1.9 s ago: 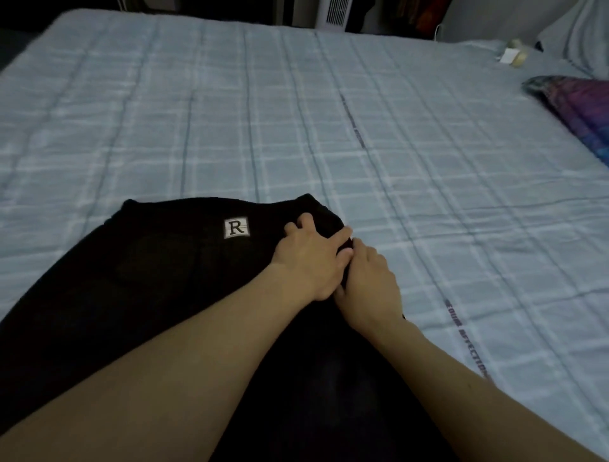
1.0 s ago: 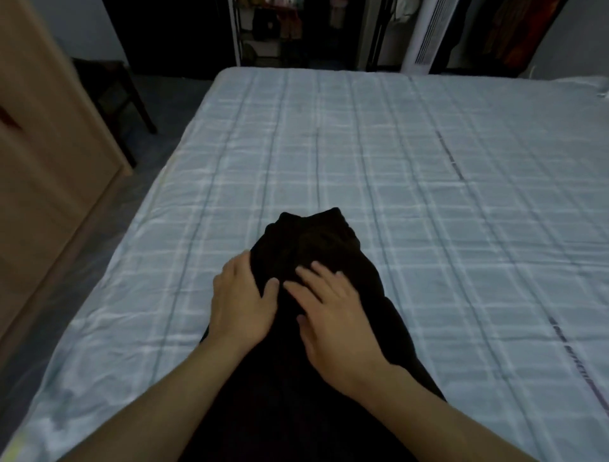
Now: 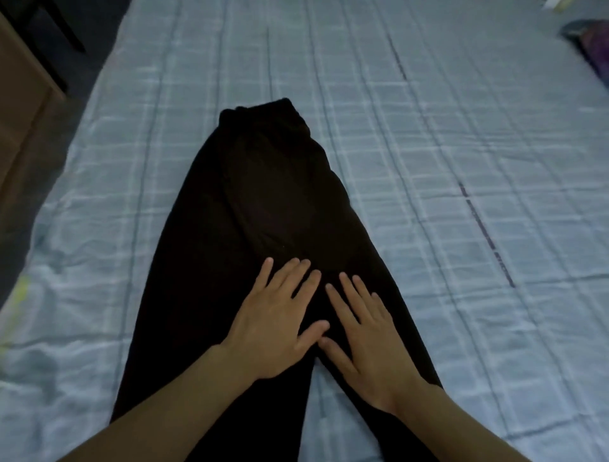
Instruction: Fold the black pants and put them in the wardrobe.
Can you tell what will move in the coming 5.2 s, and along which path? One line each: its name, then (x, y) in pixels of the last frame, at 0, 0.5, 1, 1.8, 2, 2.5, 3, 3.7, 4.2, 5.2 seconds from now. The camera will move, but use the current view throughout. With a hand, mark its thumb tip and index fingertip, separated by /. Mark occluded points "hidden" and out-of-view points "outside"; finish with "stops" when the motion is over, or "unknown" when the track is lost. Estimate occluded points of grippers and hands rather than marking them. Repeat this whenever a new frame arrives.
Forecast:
black pants: (276, 286) (263, 314) (264, 328) outside outside outside outside outside outside outside
left hand: (326, 321)/(317, 275) (394, 409)/(402, 398) outside outside outside outside outside outside outside outside
right hand: (322, 335)/(329, 284) (392, 455)/(422, 386) outside outside outside outside outside outside outside outside

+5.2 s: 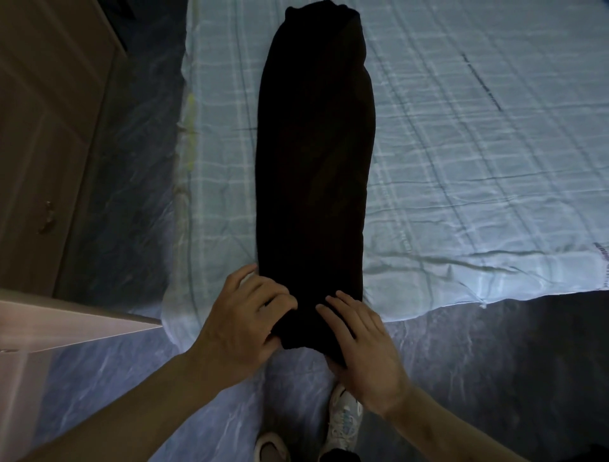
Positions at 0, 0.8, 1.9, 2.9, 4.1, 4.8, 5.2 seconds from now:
black pants: (312, 176) (320, 130) (316, 111) (318, 105) (314, 93) (315, 83) (315, 69)
left hand: (285, 318)/(292, 304) (296, 115)/(292, 88) (309, 66)/(294, 47) (308, 45)/(300, 66) (281, 22)/outside (286, 8)/(292, 44) (299, 19)/outside
right hand: (325, 363)/(320, 309) (363, 124)/(371, 88) (338, 62)/(342, 49) (338, 54)/(334, 41) (326, 59)/(326, 40) (330, 34)/(328, 33) outside

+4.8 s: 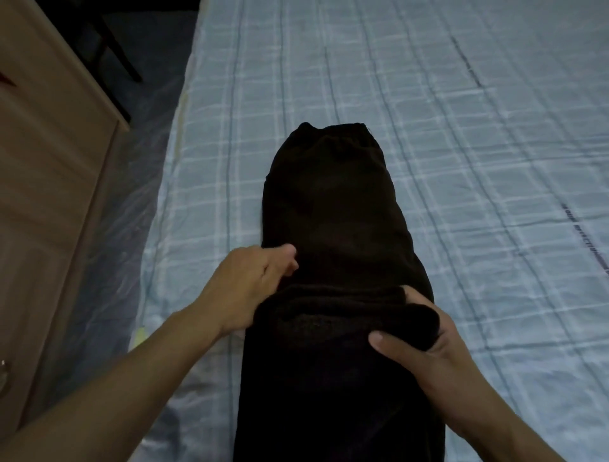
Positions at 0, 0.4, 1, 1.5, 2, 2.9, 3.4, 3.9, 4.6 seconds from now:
black pants: (338, 305) (338, 290) (339, 235) (334, 263) (334, 263) (337, 255) (345, 362) (349, 271) (335, 267)
left hand: (288, 246)/(300, 266) (309, 276)/(298, 230) (329, 134)/(323, 107) (339, 182)/(335, 149) (329, 288)/(326, 251) (271, 387)/(307, 335) outside (310, 243)/(305, 212) (319, 211)/(312, 187)
right hand: (369, 334)/(364, 302) (373, 258)/(378, 238) (350, 148)/(364, 120) (341, 194)/(349, 156) (344, 294)/(346, 255) (414, 382)/(380, 329) outside (386, 252)/(398, 211) (343, 213)/(352, 187)

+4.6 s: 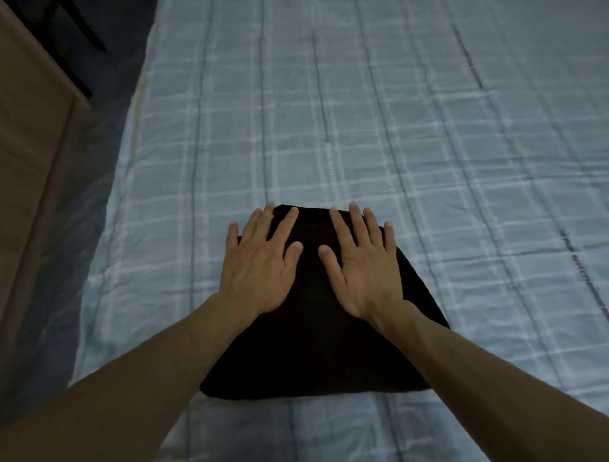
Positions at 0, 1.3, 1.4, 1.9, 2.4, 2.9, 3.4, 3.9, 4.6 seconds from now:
black pants: (314, 305) (318, 302) (320, 302) (319, 297) (362, 269) hidden hidden hidden hidden
left hand: (297, 241)/(290, 207) (303, 417)/(313, 337) (274, 419)/(307, 334) (282, 366)/(306, 319) (241, 441)/(302, 300) unknown
right hand: (325, 243)/(336, 209) (343, 382)/(338, 305) (342, 376)/(341, 303) (346, 350)/(345, 310) (434, 372)/(425, 273) unknown

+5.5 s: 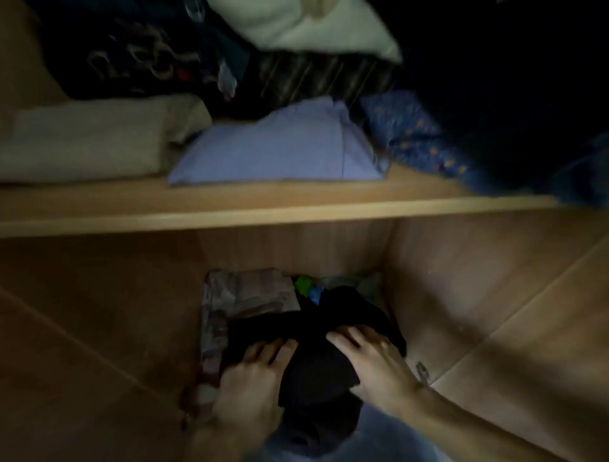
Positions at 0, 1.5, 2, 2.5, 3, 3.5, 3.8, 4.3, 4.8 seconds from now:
black pants: (309, 367) (282, 341) (273, 337) stops
left hand: (285, 394)/(298, 350) (268, 381)/(281, 350) (250, 366)/(265, 341) (267, 338)/(262, 315) (264, 327)/(262, 310) (262, 334)/(259, 318) (263, 333)/(258, 315) (276, 347)/(268, 326) outside/(220, 406)
right hand: (351, 377)/(325, 329) (302, 377)/(297, 345) (282, 369)/(283, 335) (269, 337)/(271, 316) (270, 330)/(273, 311) (274, 349)/(277, 328) (274, 346)/(277, 326) (288, 349)/(290, 324) outside/(323, 376)

